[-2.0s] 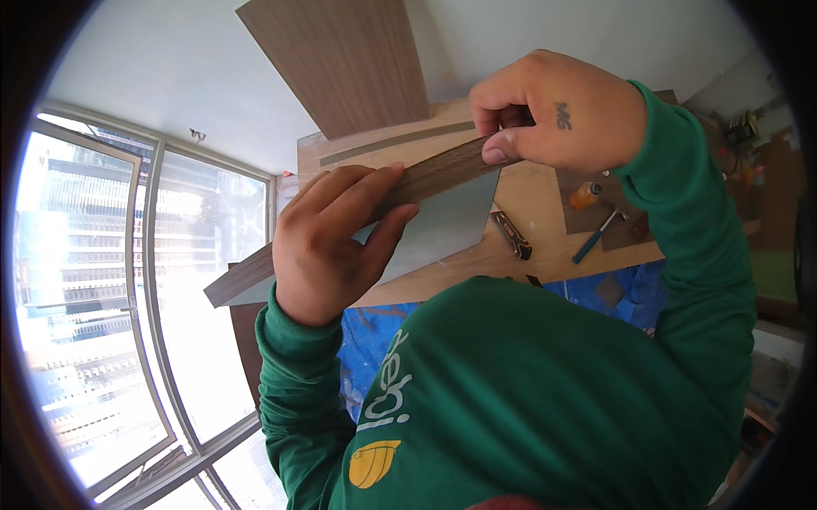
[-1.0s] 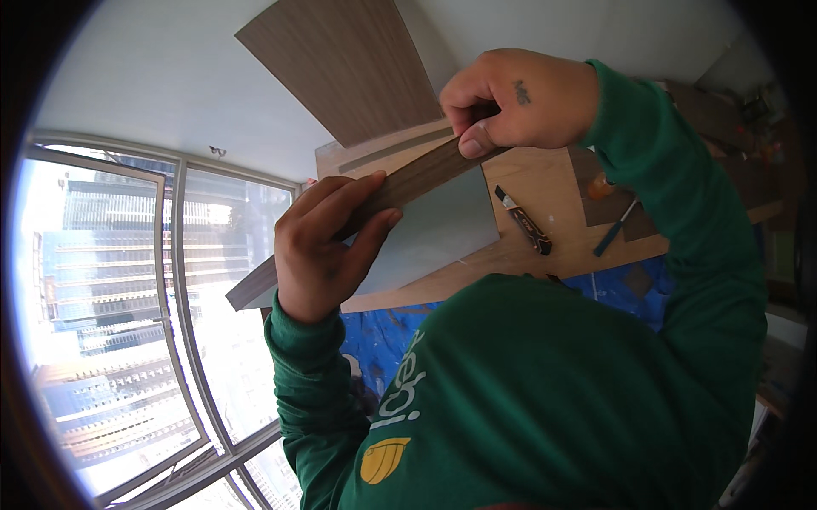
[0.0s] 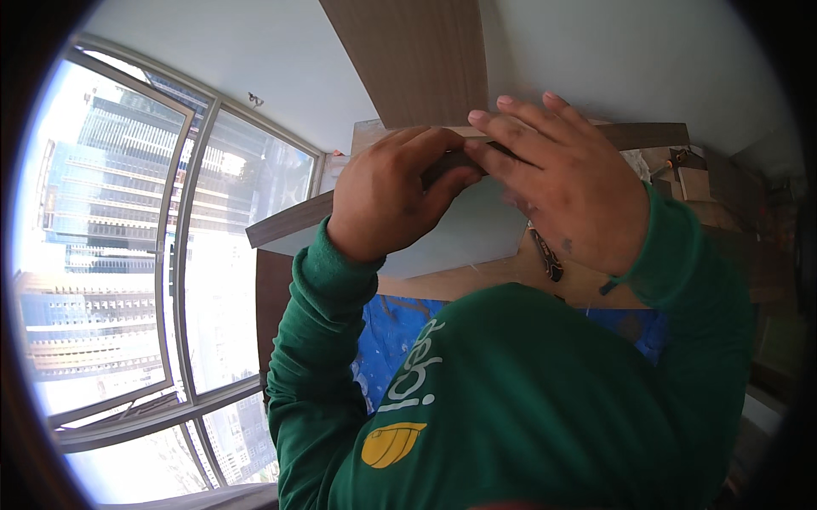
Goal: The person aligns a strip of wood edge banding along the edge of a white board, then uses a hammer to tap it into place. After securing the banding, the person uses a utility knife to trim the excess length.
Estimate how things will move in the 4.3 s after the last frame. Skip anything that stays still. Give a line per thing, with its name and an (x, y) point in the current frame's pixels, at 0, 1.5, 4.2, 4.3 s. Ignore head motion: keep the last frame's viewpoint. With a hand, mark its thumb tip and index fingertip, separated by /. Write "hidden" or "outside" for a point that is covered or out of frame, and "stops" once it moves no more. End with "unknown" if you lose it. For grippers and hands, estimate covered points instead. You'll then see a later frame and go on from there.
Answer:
white and wood-grain board: (434, 236) (467, 266) (393, 279) (398, 278)
wood edge banding strip: (447, 159) (530, 224) (427, 238) (433, 236)
claw hammer with blue handle: (613, 283) (613, 283) (617, 195) (616, 191)
left hand: (467, 177)/(457, 144) (350, 288)/(325, 260) (311, 283)/(356, 227) (305, 285)/(351, 225)
right hand: (520, 185)/(480, 133) (490, 347)/(501, 345) (595, 255)/(570, 281) (596, 245)/(574, 271)

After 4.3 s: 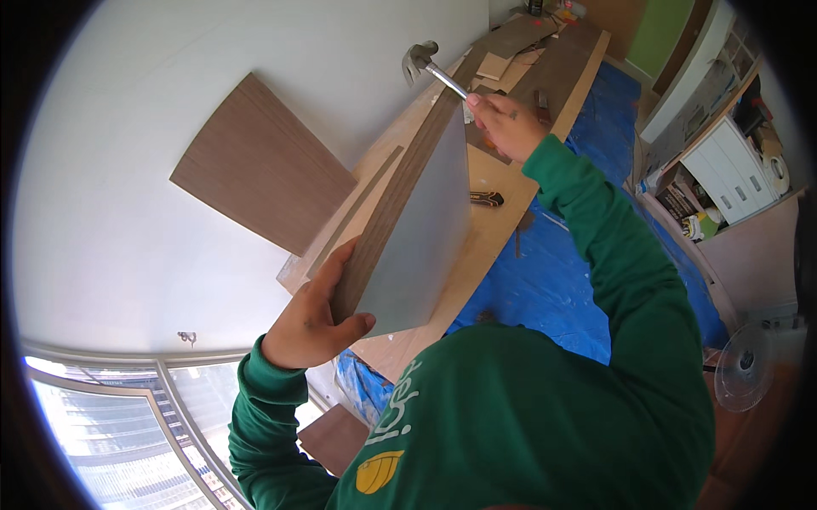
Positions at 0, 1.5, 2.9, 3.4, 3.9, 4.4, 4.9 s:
white and wood-grain board: (415, 229) (423, 230) (409, 256) (403, 269) (400, 264) (405, 253) (419, 235)
wood edge banding strip: (402, 176) (419, 205) (414, 231) (410, 239) (401, 231) (400, 220) (409, 196)
claw hammer with blue handle: (448, 82) (381, 259) (443, 142) (403, 229) (369, 308) (349, 316) (361, 263)
left hand: (366, 322)/(351, 243) (397, 328)/(392, 316) (395, 328)/(387, 290) (400, 320)/(394, 285) (399, 315)/(400, 303) (396, 318)/(391, 303) (388, 323)/(386, 309)
right hand: (468, 93)/(481, 125) (406, 278)/(437, 285) (454, 172)/(473, 195) (406, 279)/(434, 293) (383, 337)/(416, 340) (381, 345)/(400, 344) (398, 291)/(427, 302)

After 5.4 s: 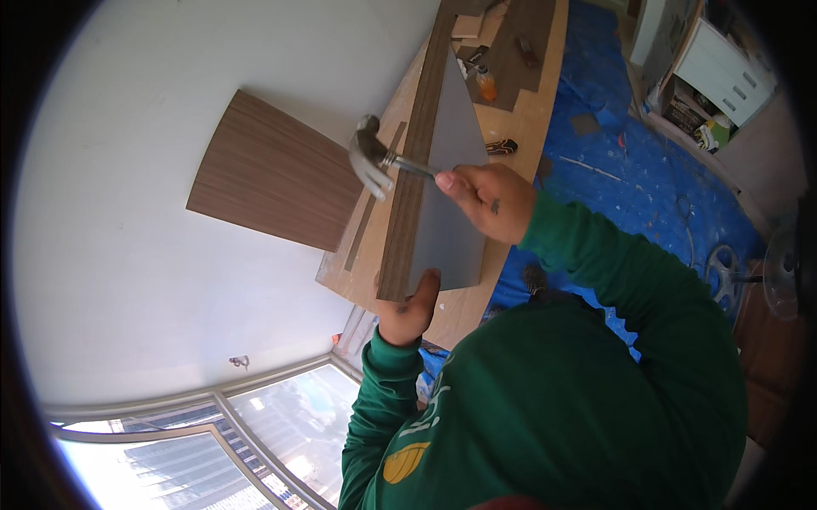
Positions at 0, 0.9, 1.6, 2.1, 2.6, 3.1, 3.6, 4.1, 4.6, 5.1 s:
white and wood-grain board: (437, 204) (445, 183) (439, 181) (434, 190) (430, 208) (431, 204) (436, 204) (431, 184) (434, 184) (438, 177)
wood edge banding strip: (416, 143) (418, 139) (401, 137) (417, 149) (430, 185) (428, 176) (433, 173) (428, 155) (432, 155) (437, 146)
claw hammer with blue handle: (402, 163) (439, 58) (426, 38) (401, 111) (419, 140) (388, 281) (422, 155) (459, 29) outside outside
left hand: (429, 270)/(425, 260) (429, 287)/(428, 277) (420, 283)/(416, 270) (439, 287)/(432, 272) (437, 260)/(416, 215) (443, 258)/(413, 213) (439, 264)/(413, 213) (437, 270)/(411, 214) (438, 265)/(419, 218) (441, 265)/(419, 215)
right hand: (439, 179)/(465, 203) (462, 69)/(484, 105) (445, 45)/(470, 77) (433, 114)/(459, 143) (462, 154)/(490, 166) (426, 292)/(456, 285) (453, 167)/(497, 173) (479, 36)/(518, 54) outside/(522, 6) (528, 18)/(542, 36)

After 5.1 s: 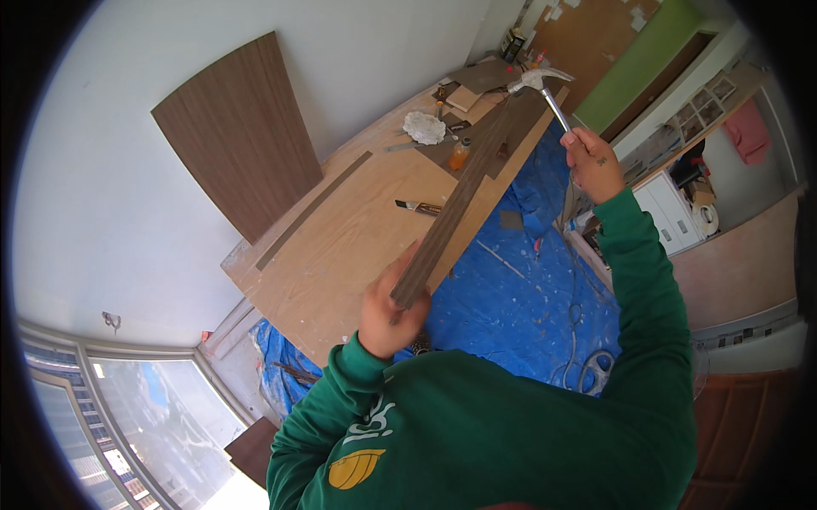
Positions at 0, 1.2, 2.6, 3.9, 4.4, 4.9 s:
white and wood-grain board: (451, 217) (450, 229) (436, 235) (429, 220) (429, 222) (424, 232)
wood edge banding strip: (463, 193) (462, 206) (443, 217) (435, 201) (434, 203) (434, 209)
claw hammer with blue handle: (555, 108) (533, 154) (501, 201) (473, 277) (491, 266) (503, 238)
left hand: (416, 294)/(420, 242) (427, 294)/(427, 247) (416, 286)/(418, 230) (413, 277)/(408, 222) (413, 277)/(409, 221) (407, 281)/(410, 229)
right hand: (566, 134)/(564, 151) (549, 186)/(550, 191) (528, 241)/(519, 225) (493, 302)/(479, 282) (507, 294)/(496, 274) (518, 273)/(513, 258)

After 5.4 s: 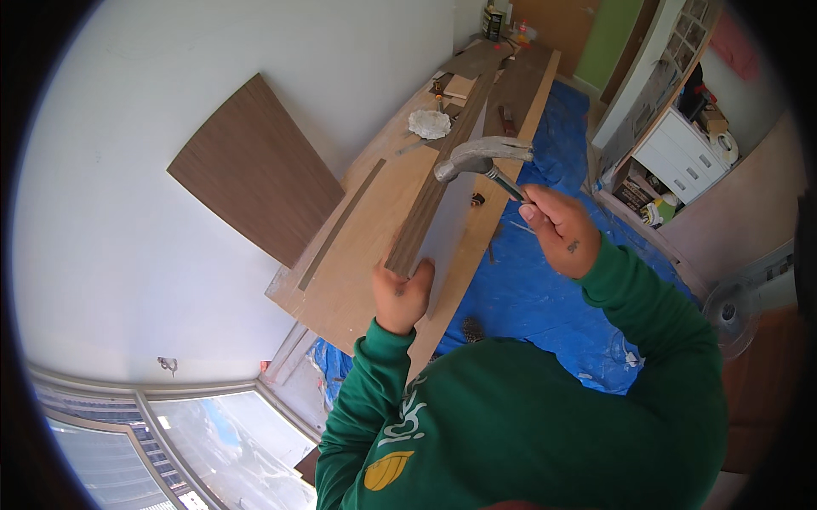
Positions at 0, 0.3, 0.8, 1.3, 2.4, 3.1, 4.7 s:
white and wood-grain board: (437, 214) (443, 214) (448, 213) (446, 207) (474, 246) (493, 258) (411, 253)
wood edge banding strip: (434, 182) (438, 181) (442, 174) (442, 169) (527, 191) (553, 211) (407, 212)
claw hammer with blue handle: (500, 178) (496, 178) (511, 135) (526, 118) (603, 110) (632, 101) (495, 164)
left hand: (427, 263)/(423, 244) (426, 262)/(422, 247) (426, 262)/(422, 247) (426, 263)/(421, 248) (494, 298)/(488, 244) (511, 296)/(510, 255) (380, 337)/(367, 329)
right hand: (523, 210)/(524, 208) (527, 198)/(528, 199) (531, 164)/(536, 173) (535, 139)/(536, 152) (554, 155)/(550, 170) (577, 160)/(570, 176) (494, 174)/(499, 170)

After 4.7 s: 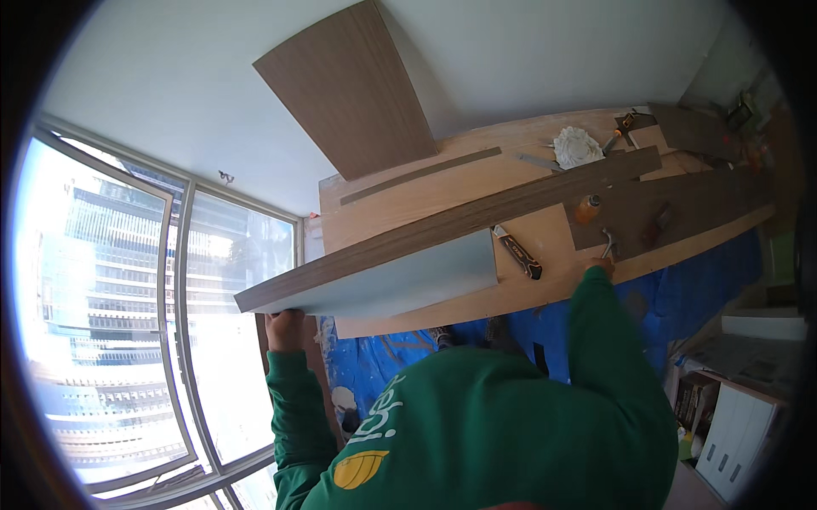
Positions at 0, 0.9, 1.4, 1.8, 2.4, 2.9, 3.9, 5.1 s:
white and wood-grain board: (389, 270) (399, 263) (390, 208) (360, 195) (382, 306) (381, 337) (372, 287) (364, 284)
wood edge banding strip: (428, 232) (403, 212) (374, 77) (316, 9) (476, 196) (490, 252) (514, 246) (458, 289)
claw hammer with blue handle: (606, 251) (598, 271) stops
left hand: (291, 307)/(289, 295) (312, 301)/(298, 281) (354, 279)/(353, 273) (284, 243)/(297, 244) (275, 333)/(286, 306) (286, 344)/(306, 332) (181, 284)/(202, 257) (330, 277)/(324, 236)
right hand: (596, 258)/(606, 259) (487, 266)/(486, 244) (475, 246)/(476, 229) (458, 175)/(451, 172) (468, 241)/(446, 253) (460, 275)/(449, 288) (459, 237)/(452, 274) (452, 221)/(429, 196)

